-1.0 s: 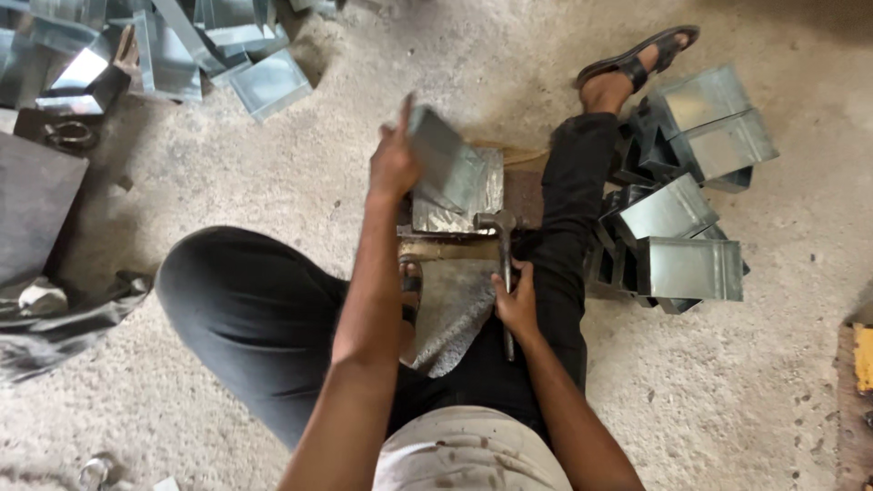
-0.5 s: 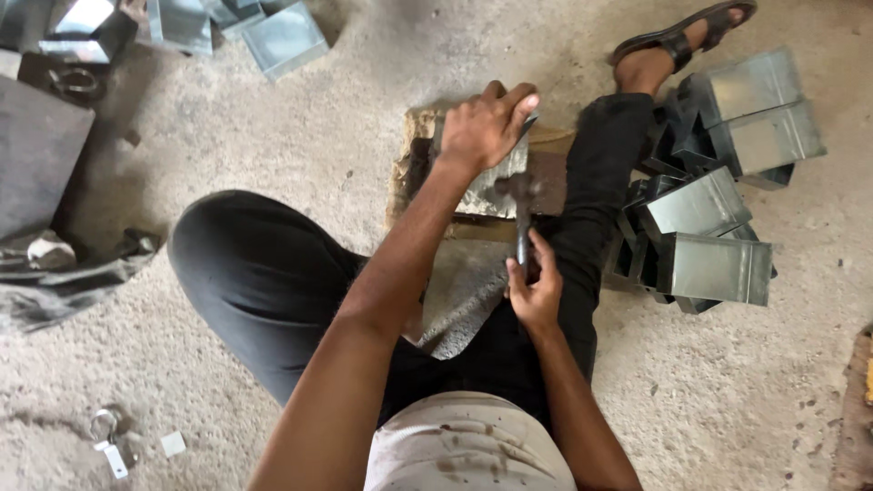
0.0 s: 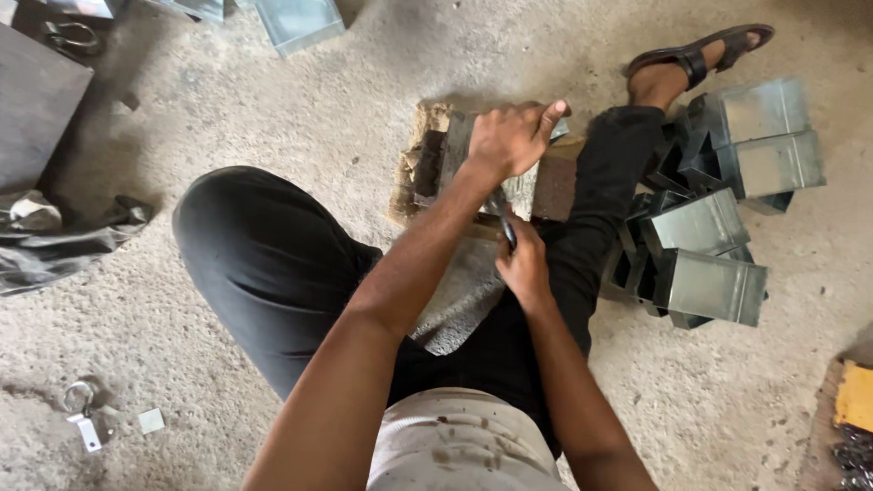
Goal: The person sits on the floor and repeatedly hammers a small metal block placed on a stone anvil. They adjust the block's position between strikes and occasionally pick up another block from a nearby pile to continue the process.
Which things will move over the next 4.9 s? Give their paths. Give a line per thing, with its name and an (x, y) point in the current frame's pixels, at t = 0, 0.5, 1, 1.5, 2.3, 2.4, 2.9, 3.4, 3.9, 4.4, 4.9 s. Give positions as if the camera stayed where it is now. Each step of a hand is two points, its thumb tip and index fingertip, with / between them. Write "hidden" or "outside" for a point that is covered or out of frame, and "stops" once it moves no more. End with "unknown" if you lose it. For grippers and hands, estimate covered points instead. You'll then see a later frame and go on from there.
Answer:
folded sheet metal box: (546, 128) (548, 125) (516, 125) (470, 149) (484, 164) (463, 164) (478, 190) (489, 190) (478, 160) (476, 164) (536, 137)
ball-peen hammer: (506, 222) (540, 216) (542, 214) (544, 242) (543, 244) (544, 241) (578, 181) (542, 243) (651, 186) (578, 191) (588, 218)
left hand: (561, 106)/(546, 120) (558, 123)/(558, 112) (527, 137)/(531, 92) (439, 119)/(422, 120) (509, 176)/(523, 174) (498, 177)/(515, 157) (484, 168)/(509, 147) (501, 157)/(520, 151) (518, 156)/(517, 148) (516, 160)/(515, 153) (504, 146)/(504, 114)
right hand: (505, 233)/(512, 210) (532, 228)/(546, 207) (537, 235)/(551, 220) (532, 259)/(549, 245) (531, 263)/(545, 246) (531, 262)/(545, 245) (564, 223)/(581, 201) (535, 261)/(550, 239) (617, 227)/(656, 211) (574, 230)/(589, 197) (576, 274)/(627, 228)

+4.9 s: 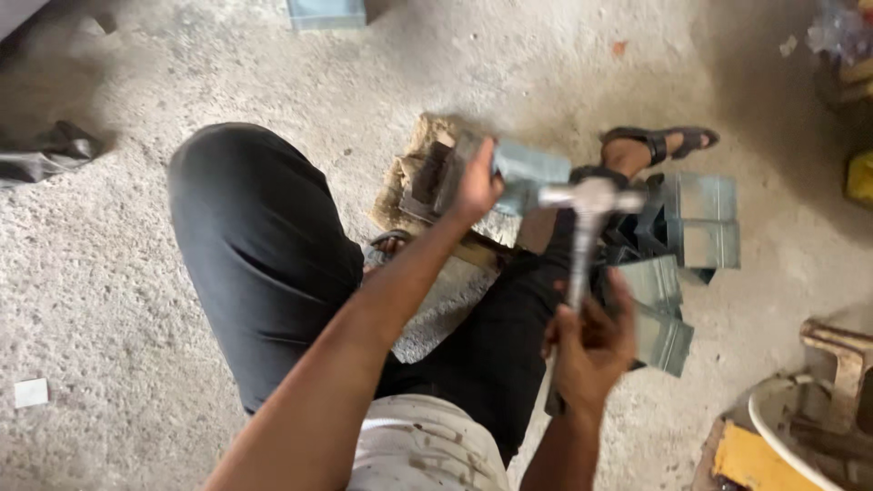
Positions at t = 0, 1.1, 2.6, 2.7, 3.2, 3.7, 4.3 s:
folded sheet metal box: (525, 177) (533, 194) (480, 170) (479, 172) (465, 196) (538, 178) (532, 168)
ball-peen hammer: (581, 259) (533, 200) (518, 267) (517, 268) (609, 255) (533, 291) (552, 235)
left hand: (495, 179)/(499, 150) (501, 190)/(501, 166) (495, 201)/(483, 197) (495, 198)/(479, 198) (513, 166)/(486, 192) (499, 151)/(495, 179) (489, 148)/(492, 171)
right hand: (564, 308)/(612, 273) (531, 244)/(546, 213) (507, 291)/(527, 271) (507, 291)/(526, 270) (571, 292)/(603, 280) (516, 325)/(539, 304) (544, 283)/(566, 259)

